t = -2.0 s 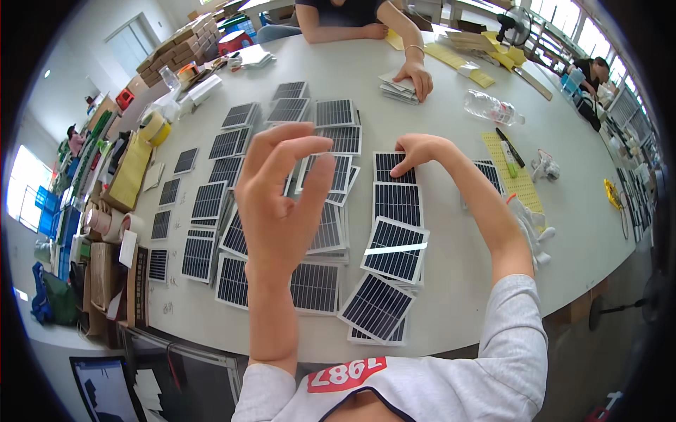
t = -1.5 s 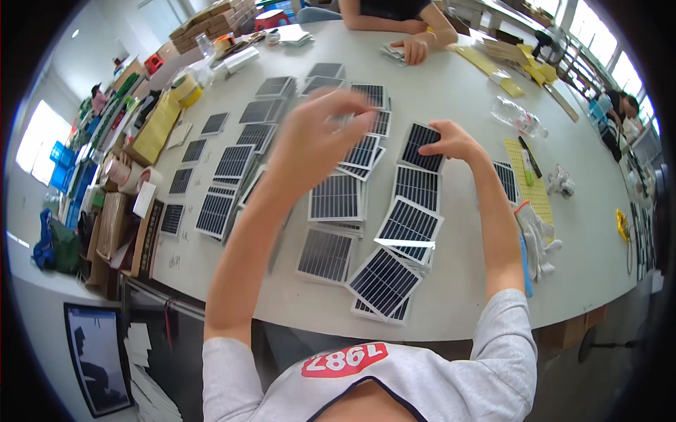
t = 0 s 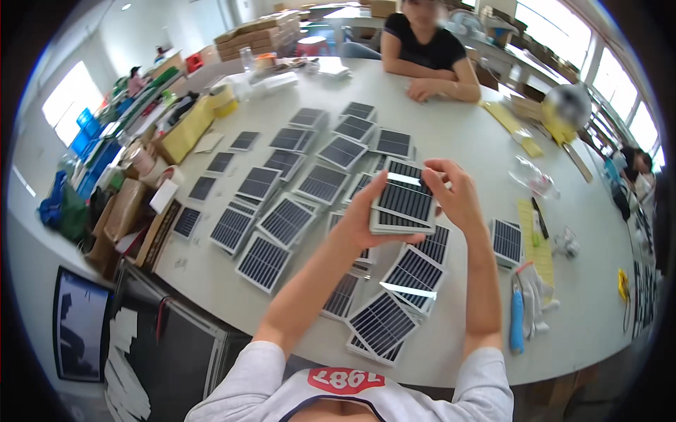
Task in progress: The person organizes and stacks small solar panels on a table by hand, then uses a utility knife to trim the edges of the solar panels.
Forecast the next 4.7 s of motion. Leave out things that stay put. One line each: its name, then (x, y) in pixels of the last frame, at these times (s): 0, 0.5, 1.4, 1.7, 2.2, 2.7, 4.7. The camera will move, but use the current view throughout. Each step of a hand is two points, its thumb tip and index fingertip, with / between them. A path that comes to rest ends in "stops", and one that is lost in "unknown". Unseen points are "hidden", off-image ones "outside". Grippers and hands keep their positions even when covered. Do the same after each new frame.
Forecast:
stack of small solar panels: (405, 198) (395, 206) (396, 199) (396, 193) (387, 202) (389, 199) (461, 304)
small solar panel: (407, 191) (457, 155) (442, 187) hidden hidden hidden hidden
small solar panel: hidden (397, 202) (457, 154) (452, 182) hidden hidden hidden
small solar panel: hidden hidden (398, 197) (398, 193) (430, 180) (438, 183) hidden
left hand: (380, 168)/(419, 176) (383, 179)/(411, 188) (383, 186)/(396, 187) (381, 190)/(396, 183) (386, 195)/(400, 193) (377, 195)/(402, 185) outside
right hand: (429, 171)/(432, 164) (471, 163)/(474, 161) (478, 161)/(478, 159) (457, 195)/(461, 194) (448, 174)/(450, 169) (437, 184)/(436, 179) outside

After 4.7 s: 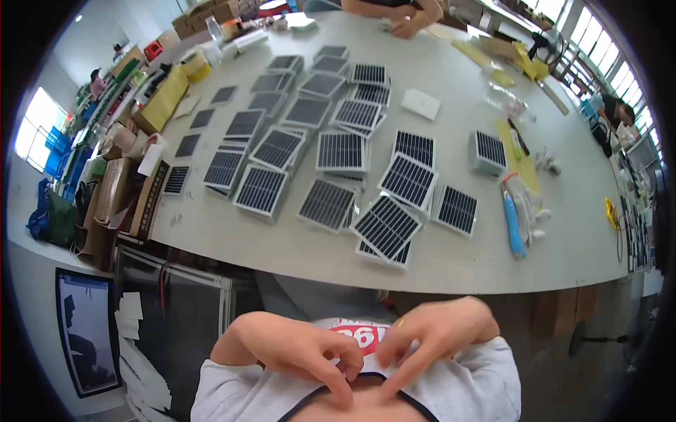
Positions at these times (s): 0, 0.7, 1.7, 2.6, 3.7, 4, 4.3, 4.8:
left hand: (329, 387)/(348, 402) (286, 406)/(299, 405) (340, 330)/(342, 328) (344, 396)/(366, 404) outside outside (335, 416)/(360, 388) (295, 342)/(296, 339)
right hand: (415, 357)/(395, 370) (440, 381)/(430, 382) (375, 329)/(370, 324) (433, 393)/(435, 383) (408, 414)/outside outside/(423, 419) outside (402, 334)/(402, 331)

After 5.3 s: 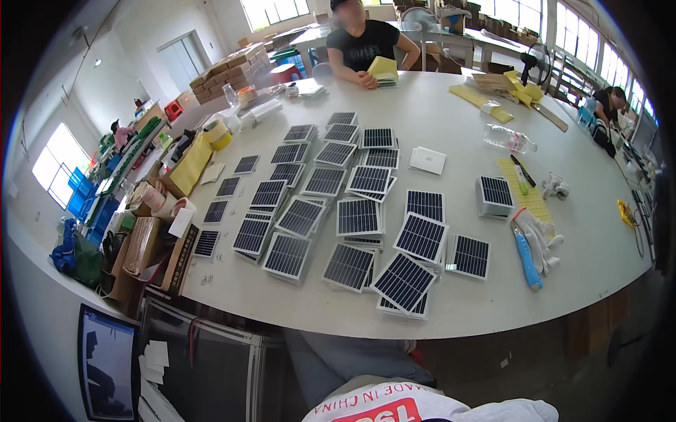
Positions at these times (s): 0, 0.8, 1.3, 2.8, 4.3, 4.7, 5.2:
stack of small solar panels: (469, 256) (469, 256) (469, 256) (450, 195) (383, 172) (377, 178) (380, 177)
small solar panel: hidden hidden hidden hidden (385, 164) (394, 172) (429, 150)
left hand: (320, 385)/(320, 384) (322, 390)/(320, 388) (358, 380)/(361, 369) (414, 176)/(435, 171) (369, 172)/(374, 169) (374, 170)/(381, 171) (372, 173)/(380, 170)
right hand: (451, 391)/(451, 383) (433, 389)/(436, 386) (468, 336)/(467, 322) (456, 226)/(450, 156) (435, 145)/(436, 144) (409, 160)/(408, 155) (421, 160)/(422, 155)

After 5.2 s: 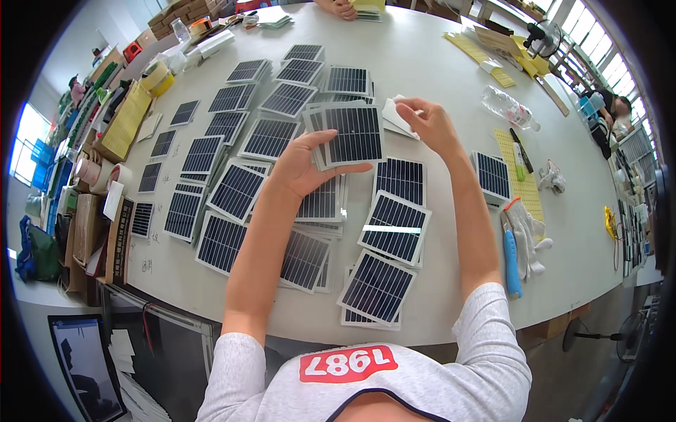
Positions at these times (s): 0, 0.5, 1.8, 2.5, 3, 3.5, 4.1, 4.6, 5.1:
small solar panel: (353, 134) (367, 133) (369, 135) (370, 132) (381, 126) (430, 98) hidden hidden hidden
small solar panel: hidden hidden hidden hidden hidden (349, 133) (403, 97) hidden hidden
small solar panel: hidden hidden hidden hidden hidden hidden (348, 136) (361, 142) (416, 111)
left hand: (336, 131)/(348, 125) (349, 133)/(357, 126) (348, 132)/(355, 121) (348, 131)/(355, 121) (350, 128)/(356, 122) (338, 133)/(347, 129) (343, 135)/(352, 132) (352, 139)/(357, 135) (345, 129)/(349, 130)
right hand: (405, 115)/(407, 108) (369, 132)/(374, 106) (377, 133)/(375, 95) (376, 118)/(385, 83) (378, 132)/(397, 80) (444, 99)/(448, 97) (423, 98)/(425, 95) (397, 112)/(392, 114) (432, 124)/(433, 119)

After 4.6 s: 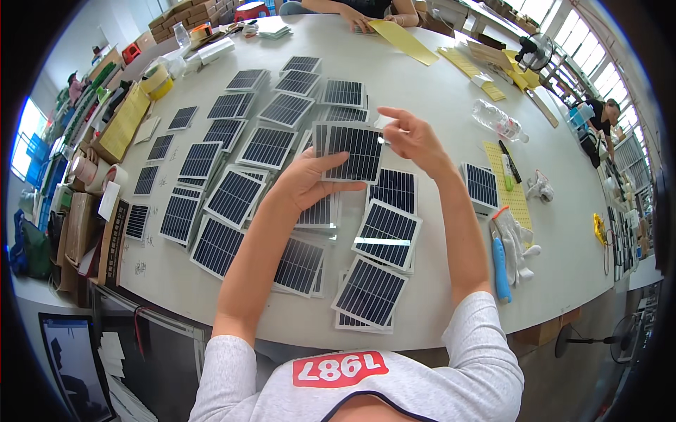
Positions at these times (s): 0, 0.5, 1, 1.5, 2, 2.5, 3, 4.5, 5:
blue utility knife: (500, 263) (500, 263) (504, 246) (477, 248) (388, 293) (426, 263) (503, 213) (482, 268) (427, 295)
small solar panel: (354, 153) (406, 125) (423, 142) stops
small solar panel: hidden (343, 146) (359, 141) (386, 155) (389, 151) (388, 151) (400, 163) (399, 174) (400, 177)
left hand: (345, 151)/(349, 147) (338, 141)/(342, 142) (349, 131)/(379, 124) (379, 172)/(390, 147) (380, 167)/(397, 135) (380, 167)/(398, 134) (388, 177)/(407, 145) (397, 189)/(414, 161) (386, 191)/(416, 165)
right hand: (388, 126)/(383, 127) (421, 138)/(422, 133) (495, 244)/(506, 233) (478, 214)/(466, 213) (384, 281)/(393, 275) (396, 261)/(405, 248) (463, 178)/(464, 163) (437, 196)/(430, 226) (392, 248)/(393, 268)

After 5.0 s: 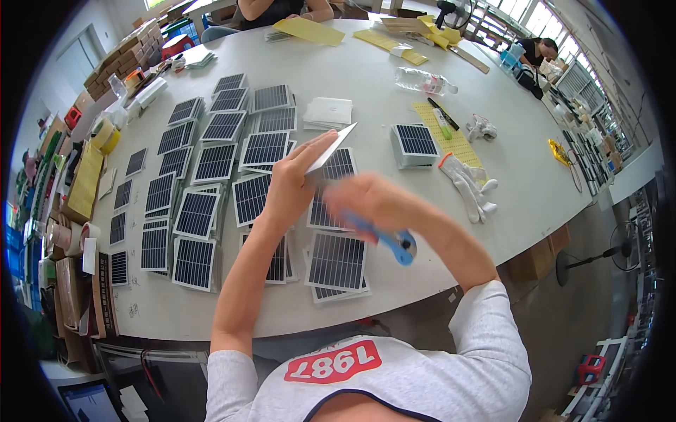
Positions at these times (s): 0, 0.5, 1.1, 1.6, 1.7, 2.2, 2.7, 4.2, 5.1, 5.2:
blue utility knife: (368, 227) (373, 284) (372, 230) (363, 182) (420, 160) (463, 194) (466, 182) stops
small solar panel: (331, 149) (337, 150) (329, 147) (329, 148) (336, 150) (311, 150) (328, 124) hidden hidden hidden
pile of white-backed solar panels: (327, 115) (327, 115) (327, 115) (327, 115) (327, 115) (327, 115) (327, 115) (336, 89) stops
left hand: (323, 165)/(340, 134) (326, 161)/(340, 135) (318, 165)/(336, 132) (315, 168)/(331, 133) (319, 168)/(337, 135) (304, 144)/(317, 146) (305, 150)/(309, 138) (195, 135)/(198, 120) (236, 138)/(245, 127) (295, 162)/(305, 147)
right hand: (336, 206)/(346, 226) (320, 269)/(344, 279) (342, 219)/(354, 241) (359, 166)/(358, 158) (385, 141)/(387, 136) (437, 185)/(437, 175) (346, 119)/(347, 117) (340, 107)/(324, 78) (341, 102)/(326, 70) (336, 104)/(324, 76)

